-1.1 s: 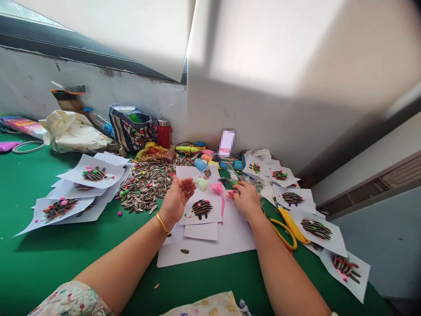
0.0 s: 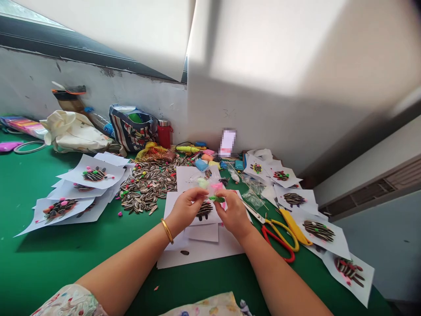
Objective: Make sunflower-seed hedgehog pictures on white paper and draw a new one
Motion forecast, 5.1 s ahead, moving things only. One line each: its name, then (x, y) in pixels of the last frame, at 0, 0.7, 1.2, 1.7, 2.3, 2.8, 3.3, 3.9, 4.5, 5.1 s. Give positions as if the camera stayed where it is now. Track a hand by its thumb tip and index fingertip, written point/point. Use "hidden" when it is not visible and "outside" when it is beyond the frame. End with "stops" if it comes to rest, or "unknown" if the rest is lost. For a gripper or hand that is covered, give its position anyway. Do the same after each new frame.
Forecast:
green clay in clear wrapper: (216, 199) (211, 202) (214, 203) (214, 203) (237, 186) stops
left hand: (208, 197)/(209, 195) (211, 206)/(210, 205) (210, 205)/(211, 207) (208, 204)/(211, 204) (210, 196)/(208, 194) (206, 192)/(202, 207) (213, 200)/(206, 205) (206, 192)/(209, 200) (204, 192)/(203, 205) (204, 189)/(205, 203)
right hand: (218, 202)/(216, 196) (216, 203)/(211, 202) (215, 206)/(210, 202) (216, 206)/(211, 201) (236, 189)/(235, 181) (218, 200)/(214, 193) (216, 204)/(209, 198) stops

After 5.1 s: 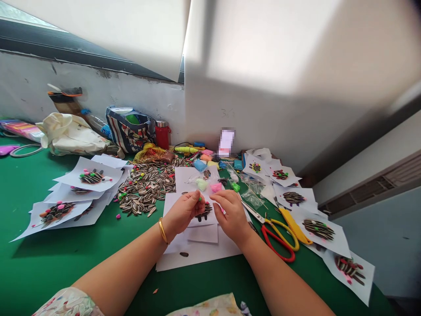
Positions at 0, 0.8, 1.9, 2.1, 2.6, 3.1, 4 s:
small green clay bit: (201, 198) (207, 200) (211, 204) (210, 205) stops
left hand: (202, 190)/(203, 204) (210, 199)/(208, 190) (196, 186)/(198, 187) (196, 186)/(199, 188) (198, 187)/(198, 191) (199, 190)/(199, 194) (200, 190)/(200, 194)
right hand: (217, 204)/(209, 198) (213, 206)/(208, 199) (212, 206)/(211, 206) stops

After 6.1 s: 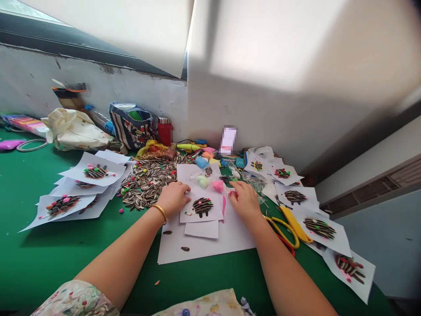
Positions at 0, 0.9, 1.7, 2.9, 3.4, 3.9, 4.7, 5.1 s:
sunflower-seed hedgehog picture: (203, 206) (202, 207) (204, 200) (269, 168) stops
small blank white paper: (201, 228) (201, 228) (201, 228) (201, 228) (201, 228) (203, 215) (201, 183) (193, 176)
left hand: (189, 198)/(190, 193) (189, 197)/(187, 198) (193, 189)/(188, 190) (196, 184)/(195, 190) (197, 193)/(195, 194) (198, 209)/(197, 195) (188, 177)/(183, 173) (182, 174)/(176, 172)
right hand: (234, 193)/(230, 183) (219, 207)/(215, 195) (218, 201)/(216, 201) (271, 167)/(267, 167) (225, 191)/(222, 190) (215, 212)/(213, 199) (211, 205)/(207, 211) (184, 245)/(171, 252)

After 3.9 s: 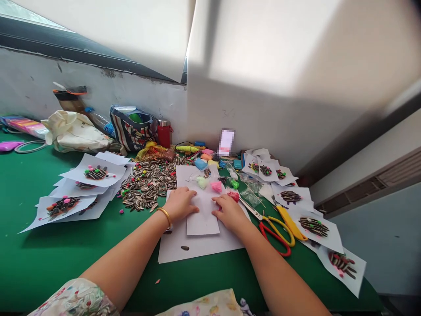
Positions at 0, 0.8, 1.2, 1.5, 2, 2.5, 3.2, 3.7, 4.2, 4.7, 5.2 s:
small blank white paper: (203, 213) (201, 183) (193, 176) (188, 173) (201, 186) (204, 211) (211, 212) (212, 212) (212, 212) (212, 211) (202, 208)
black pen: (243, 218) (243, 218) (243, 218) (243, 218) hidden hidden (243, 219) (238, 211) (241, 213) (233, 210) (227, 208)
left hand: (197, 209)/(196, 196) (188, 178)/(182, 174) (182, 175)/(176, 173) (177, 171)/(171, 170) (192, 180)/(186, 178) (205, 211)/(211, 208) (216, 227)/(219, 213) (210, 226)/(217, 211) (211, 224)/(219, 210) (203, 212)/(207, 203) (201, 220)/(207, 204)
right hand: (213, 212)/(211, 200) (210, 205)/(206, 211) (184, 244)/(171, 250) (185, 202)/(174, 190) (217, 190)/(216, 189) (214, 206)/(213, 208) (238, 207)/(240, 208) (236, 205)/(236, 203) (236, 205)/(235, 203) (228, 197)/(225, 194) (214, 203)/(210, 204)

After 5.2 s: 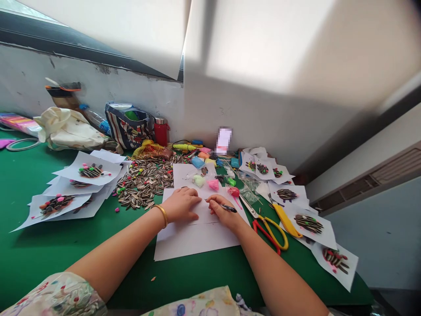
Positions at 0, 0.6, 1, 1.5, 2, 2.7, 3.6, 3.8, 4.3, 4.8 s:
black pen: (223, 206) (212, 209) (211, 212) (210, 213) (210, 213) (210, 213) (212, 210) (212, 209) (211, 213) (210, 213)
left hand: (198, 218)/(203, 203) (191, 223)/(200, 202) (190, 213)/(198, 203) (189, 213)/(198, 203) stops
right hand: (211, 202)/(207, 202) (202, 212)/(200, 213) (201, 215)/(199, 217) (201, 216)/(199, 218) (201, 216)/(199, 218) (201, 215)/(199, 218) (204, 210)/(202, 212) (204, 209)/(202, 211) (202, 216)/(199, 217) (201, 216)/(198, 218)

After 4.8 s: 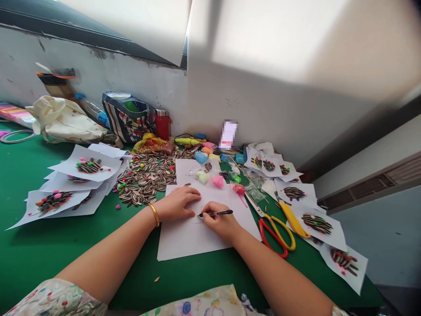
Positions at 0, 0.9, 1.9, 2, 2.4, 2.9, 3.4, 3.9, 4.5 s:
black pen: (216, 213) (223, 207) (220, 207) (221, 206) (222, 205) (223, 205) (224, 205) (223, 207) (221, 206)
right hand: (205, 215)/(202, 216) (214, 211)/(212, 213) (210, 207)/(207, 208) (210, 207)/(207, 208) (212, 205)/(209, 207) (214, 206)/(211, 208) (214, 210)/(212, 212) (212, 205)/(209, 207) (210, 206)/(206, 207)

